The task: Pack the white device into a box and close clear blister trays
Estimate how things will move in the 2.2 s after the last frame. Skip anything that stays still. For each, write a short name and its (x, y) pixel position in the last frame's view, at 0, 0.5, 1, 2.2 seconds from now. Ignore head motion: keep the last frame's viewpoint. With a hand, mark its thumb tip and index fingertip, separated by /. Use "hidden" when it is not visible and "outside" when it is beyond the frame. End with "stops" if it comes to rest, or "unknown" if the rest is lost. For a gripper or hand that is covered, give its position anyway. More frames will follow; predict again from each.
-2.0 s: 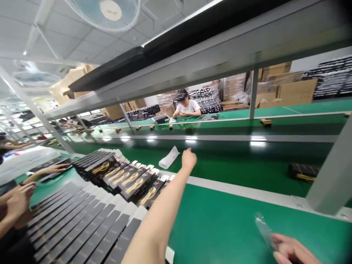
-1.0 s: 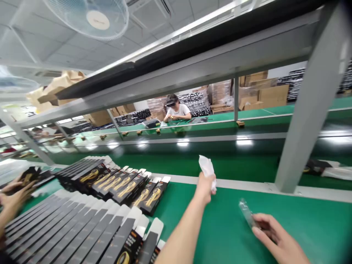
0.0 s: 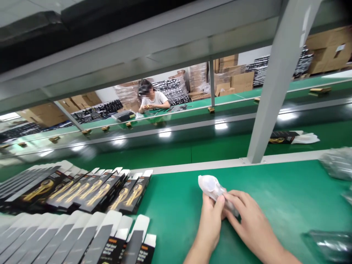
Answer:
white device in a plastic sleeve: (216, 192) (222, 199) (228, 207) (254, 259)
black and gold product box: (137, 242) (137, 242) outside outside
left hand: (221, 197)/(217, 188) (219, 232)/(202, 202) outside outside/(224, 245)

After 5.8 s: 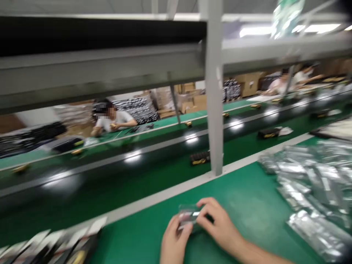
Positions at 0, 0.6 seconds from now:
clear blister tray: (189, 216) (186, 224)
left hand: (192, 225)/(191, 220) (186, 229)/(182, 218)
right hand: (199, 220)/(199, 222) (199, 226)/(199, 232)

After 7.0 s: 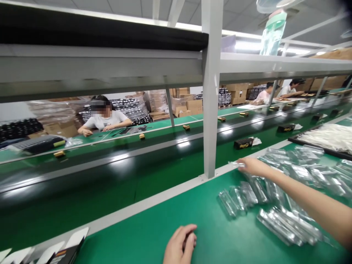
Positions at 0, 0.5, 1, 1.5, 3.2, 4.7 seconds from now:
clear blister tray: (238, 165) (216, 194) (214, 199) (217, 202) hidden (230, 192)
clear blister tray: (227, 204) (227, 204) (227, 204) (209, 231) (203, 236) (191, 241)
left hand: (193, 234)/(197, 229) (194, 234)/(198, 229) (204, 240)/(199, 221) (196, 223)/(200, 229) (206, 253)/(200, 230) (189, 232)/(189, 237)
right hand: (237, 168)/(237, 164) (222, 195)/(221, 192) (217, 202)/(215, 199) (218, 203)/(217, 198) unknown

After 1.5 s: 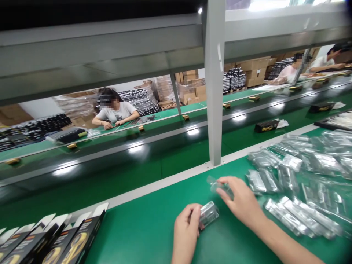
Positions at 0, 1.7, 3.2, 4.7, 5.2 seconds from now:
clear blister tray: (220, 188) hidden (234, 180) hidden hidden
clear blister tray: (207, 215) (200, 220) (187, 223) (179, 228) (180, 226)
clear blister tray: hidden hidden (230, 202) hidden (201, 208)
left hand: (198, 206)/(202, 210) (206, 232)/(201, 212) (191, 213)/(190, 216) (198, 217)/(192, 221) (192, 212)/(191, 218)

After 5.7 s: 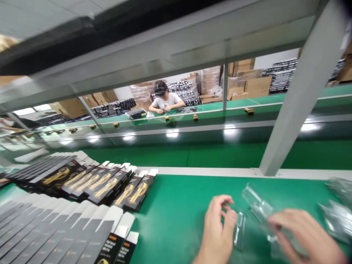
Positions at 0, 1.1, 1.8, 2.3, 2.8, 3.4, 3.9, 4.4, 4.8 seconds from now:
clear blister tray: hidden hidden (285, 201) (294, 195) (297, 202) (292, 201) (259, 219) hidden hidden
clear blister tray: (239, 230) (246, 239) (231, 203) (232, 209) (231, 207) (236, 213) (235, 215) (236, 213) (233, 210)
clear blister tray: (257, 205) (260, 216) (269, 205) (269, 205) (268, 199) (255, 196) (255, 196) (255, 196) (260, 199)
left hand: (232, 212)/(233, 203) (245, 254)/(252, 231) (226, 214)/(227, 198) (230, 218)/(229, 199) (230, 218)/(225, 198) (241, 227)/(235, 205) (253, 239)/(238, 206) (241, 224)/(237, 204) (234, 220)/(232, 200)
right hand: (278, 228)/(273, 219) (287, 243)/(267, 238) (279, 205)/(289, 193) (289, 199)/(301, 185) (271, 207)/(270, 188) (282, 212)/(289, 189) (262, 227)/(259, 209) (265, 215)/(256, 194) (269, 210)/(263, 194)

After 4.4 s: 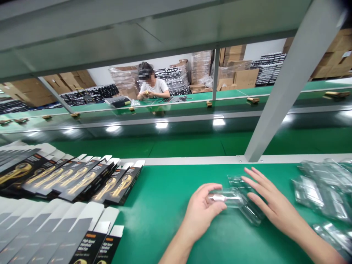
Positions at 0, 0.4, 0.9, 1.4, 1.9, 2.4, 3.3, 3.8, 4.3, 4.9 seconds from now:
clear blister tray: (223, 198) (220, 196) (224, 201) (223, 200) (214, 191) (214, 191) (214, 191) (214, 191) (210, 194) (210, 194)
clear blister tray: (238, 181) (245, 183) (237, 201) hidden hidden hidden hidden hidden hidden hidden
clear blister tray: (251, 211) (251, 211) (249, 206) (247, 202) (245, 198) (237, 204) (235, 215) (226, 230) (218, 190) hidden
left hand: (227, 207)/(223, 190) (220, 204)/(219, 186) (233, 220)/(223, 185) (225, 207)/(222, 186) (213, 194)/(209, 178) (240, 224)/(229, 196) (214, 192)/(231, 197) (224, 202)/(240, 222) (204, 199)/(198, 175) (215, 209)/(206, 178)
right hand: (248, 197)/(241, 179) (251, 192)/(247, 179) (242, 213)/(230, 201) (244, 211)/(234, 196) (248, 212)/(242, 200) (248, 221)/(240, 218) (257, 223)/(249, 221) (245, 240)/(236, 224) (229, 200)/(222, 186) (222, 200)/(214, 189)

